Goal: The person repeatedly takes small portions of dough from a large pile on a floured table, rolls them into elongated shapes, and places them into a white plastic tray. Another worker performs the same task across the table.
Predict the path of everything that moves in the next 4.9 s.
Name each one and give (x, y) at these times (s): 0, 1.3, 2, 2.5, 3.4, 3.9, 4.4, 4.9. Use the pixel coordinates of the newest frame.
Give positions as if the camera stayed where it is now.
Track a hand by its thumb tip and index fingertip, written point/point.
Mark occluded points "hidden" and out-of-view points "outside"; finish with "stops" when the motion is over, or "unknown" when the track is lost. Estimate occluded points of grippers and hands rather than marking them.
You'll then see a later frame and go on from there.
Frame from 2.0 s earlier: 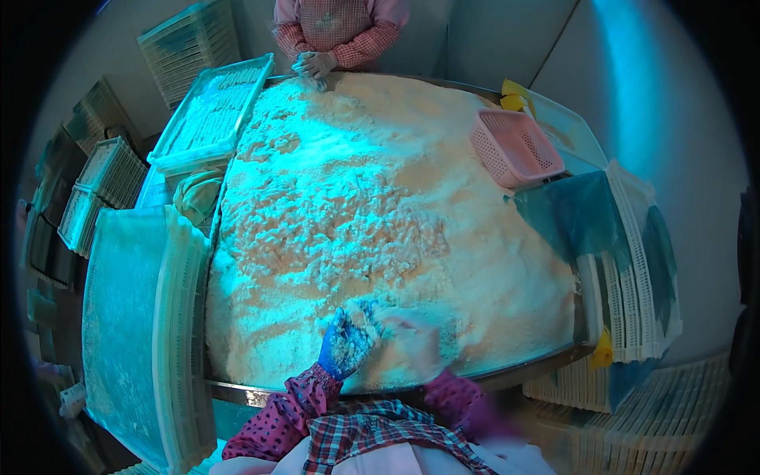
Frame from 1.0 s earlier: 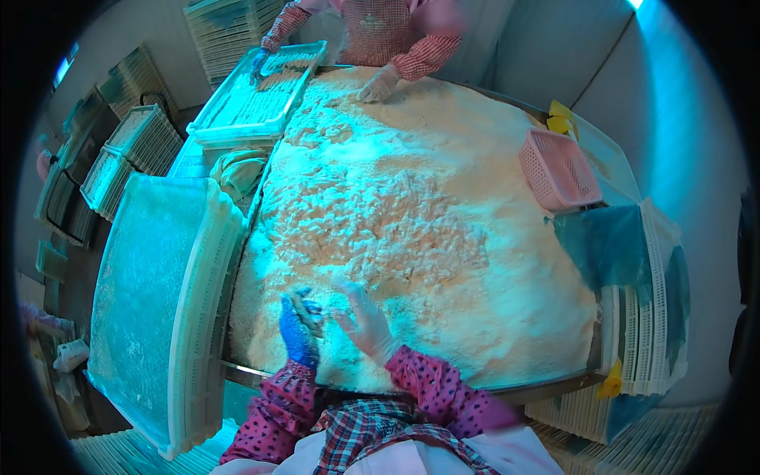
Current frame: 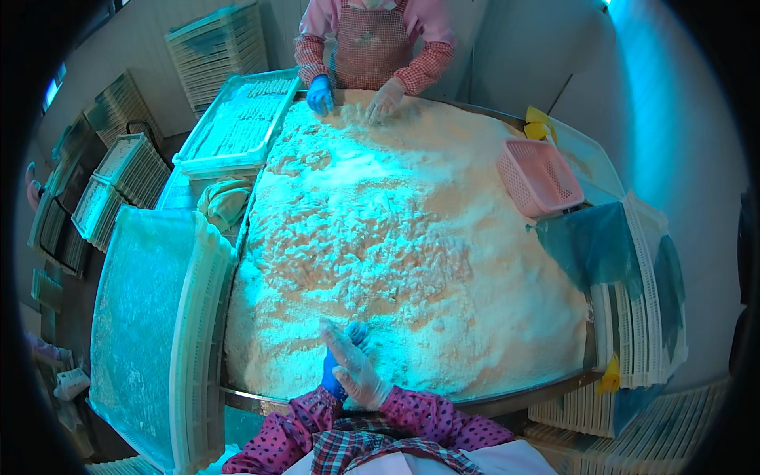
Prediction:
floured dough strip: hidden (380, 341) (391, 329) (367, 344) (364, 352) (378, 338) (362, 334) (378, 349)
left hand: (328, 345)/(335, 320) (337, 354)/(330, 328) (389, 341)/(392, 324) (358, 358)/(357, 342) (363, 360)/(375, 352) (377, 347)/(376, 327) (347, 325)/(372, 313) (364, 354)/(363, 333)
right hand: (334, 354)/(336, 322) (421, 328)/(425, 305) (400, 333)/(398, 318) (382, 355)/(384, 333) (443, 315)/(443, 303) (416, 338)/(408, 324) (381, 361)/(378, 344) (379, 334)/(380, 304)

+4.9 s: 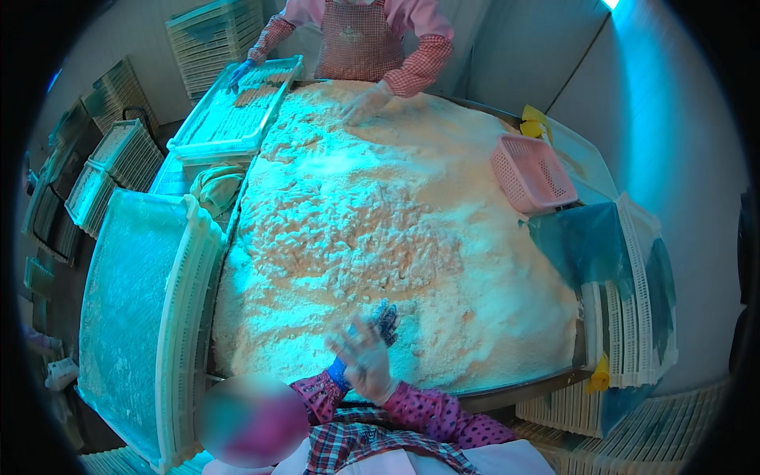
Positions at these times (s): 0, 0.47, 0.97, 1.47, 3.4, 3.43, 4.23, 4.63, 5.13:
floured dough strip: (368, 338) (360, 337) (331, 345) (122, 325) hidden hidden (151, 346) stops
floured dough strip: hidden hidden hidden hidden (349, 354) (348, 357) (151, 359) (148, 352) (148, 352)
left hand: (354, 343)/(353, 321) (362, 334)/(357, 329) (327, 332)/(334, 317) (123, 332)/(137, 323) (340, 339)/(356, 329) (339, 340)/(354, 327) (137, 344)/(147, 335) (233, 354)/(219, 322) (355, 335)/(364, 324)
right hand: (370, 322)/(371, 292) (398, 328)/(414, 292) (342, 329)/(346, 297) (402, 271)/(405, 264) (340, 346)/(339, 318) (339, 346)/(339, 317) (430, 277)/(431, 274) (415, 327)/(420, 310) (397, 332)/(400, 308)

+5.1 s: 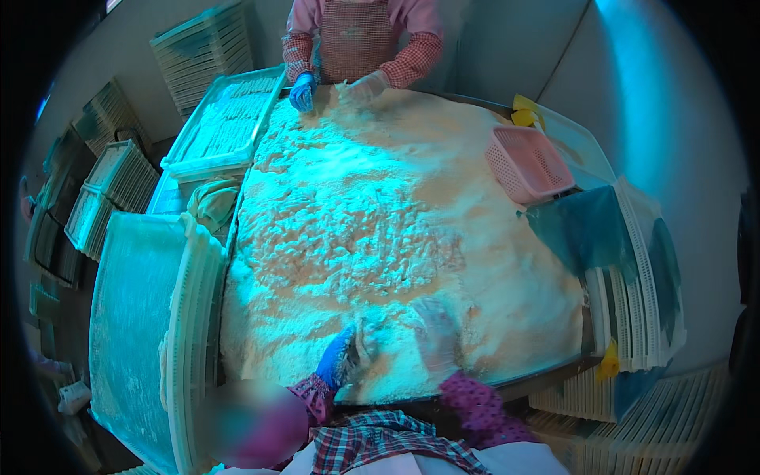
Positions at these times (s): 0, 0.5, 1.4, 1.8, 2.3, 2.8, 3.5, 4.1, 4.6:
floured dough strip: (360, 341) (336, 347) (177, 277) (172, 285) stops
floured dough strip: hidden hidden (384, 273) (388, 336) (366, 355) (376, 353) (253, 319) (153, 380) (156, 354)
left hand: (364, 338)/(372, 327) (323, 332)/(339, 326) (174, 281)/(176, 264) (386, 349)/(378, 326) (368, 362)/(368, 330) (386, 354)/(387, 335) (245, 304)/(267, 286) (146, 378)/(147, 360) (358, 367)/(359, 336)
right hand: (404, 332)/(406, 309) (376, 290)/(389, 270) (391, 311)/(394, 302) (397, 333)/(394, 321) (443, 324)/(443, 312) (365, 344)/(360, 320) (397, 251)/(402, 237) (398, 246)/(400, 242) (367, 366)/(366, 333)

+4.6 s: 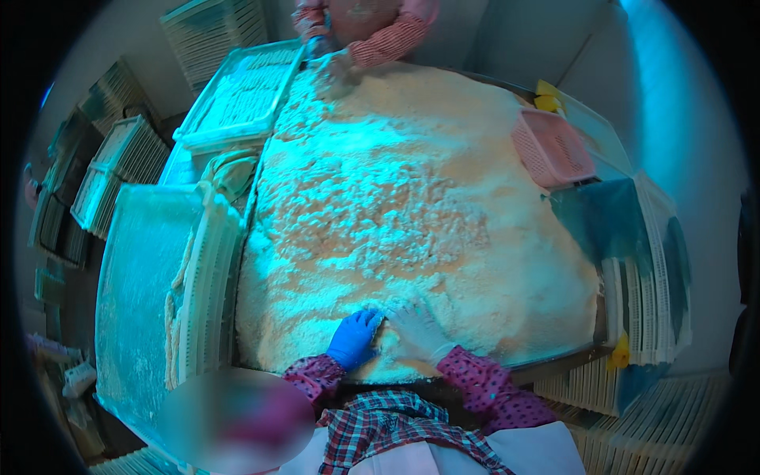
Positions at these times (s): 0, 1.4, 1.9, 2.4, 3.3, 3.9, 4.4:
floured dough strip: (385, 318) (390, 323) (365, 324) (142, 305) (163, 344) stops
left hand: (378, 345)/(382, 314) (385, 308)/(393, 281) (357, 303)/(370, 300) (125, 298)/(138, 281) (212, 340)/(211, 318) (380, 330)/(393, 314) (394, 312)/(392, 301)
right hand: (388, 344)/(390, 311) (388, 317)/(388, 292) (371, 298)/(371, 264) (405, 223)/(410, 219) (427, 304)/(429, 296) (403, 349)/(404, 316) (424, 318)/(425, 304)

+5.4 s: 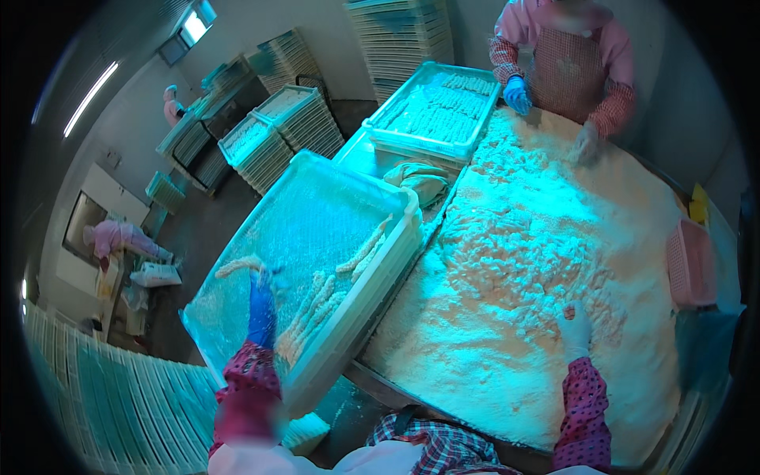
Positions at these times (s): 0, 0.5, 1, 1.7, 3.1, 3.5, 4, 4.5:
floured dough strip: (241, 265) (297, 306) stops
floured dough strip: hidden hidden (504, 369) (510, 372) (503, 373) (527, 380) (513, 387) (499, 379)
left hand: (260, 269)/(274, 268) (281, 294)/(292, 284) (442, 354)/(441, 333) (507, 378)/(516, 361) (496, 352)/(515, 348) (491, 373)/(518, 345) (511, 359)/(528, 344) (502, 365)/(510, 363)
right hand: (560, 314)/(567, 311) (585, 310)/(591, 307) (514, 403)/(517, 389) (567, 377)/(572, 367) (547, 373)/(548, 362) (519, 388)/(521, 357) (518, 376)/(533, 347) (516, 383)/(535, 355)

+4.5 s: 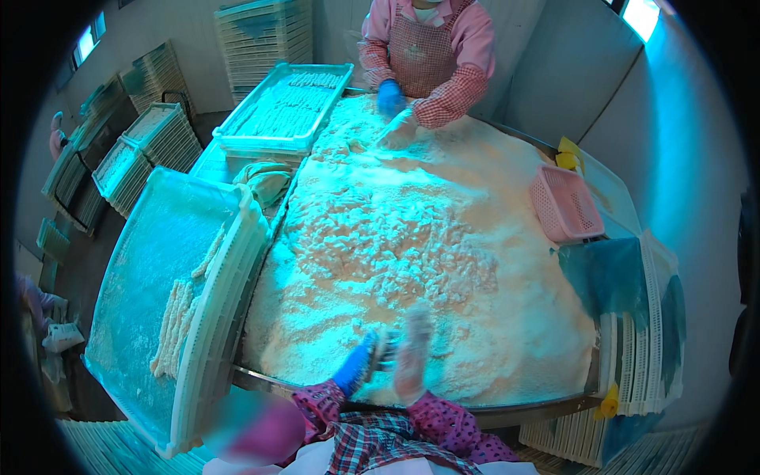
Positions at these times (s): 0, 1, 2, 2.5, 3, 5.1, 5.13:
floured dough strip: (378, 353) (182, 418) hidden hidden hidden hidden hidden
floured dough strip: hidden hidden hidden (337, 327) (353, 342) (359, 349) (359, 347)
left hand: (373, 338)/(382, 335) (150, 410)/(171, 411) (357, 357)/(361, 340) (325, 332)/(331, 310) (338, 334)/(352, 324) (367, 347)/(354, 343) (367, 345)/(356, 343)
right hand: (384, 350)/(394, 318) (370, 257)/(363, 252) (402, 360)/(404, 339) (343, 355)/(344, 342) (438, 334)/(438, 323) (422, 342)/(428, 310) (419, 342)/(427, 310)

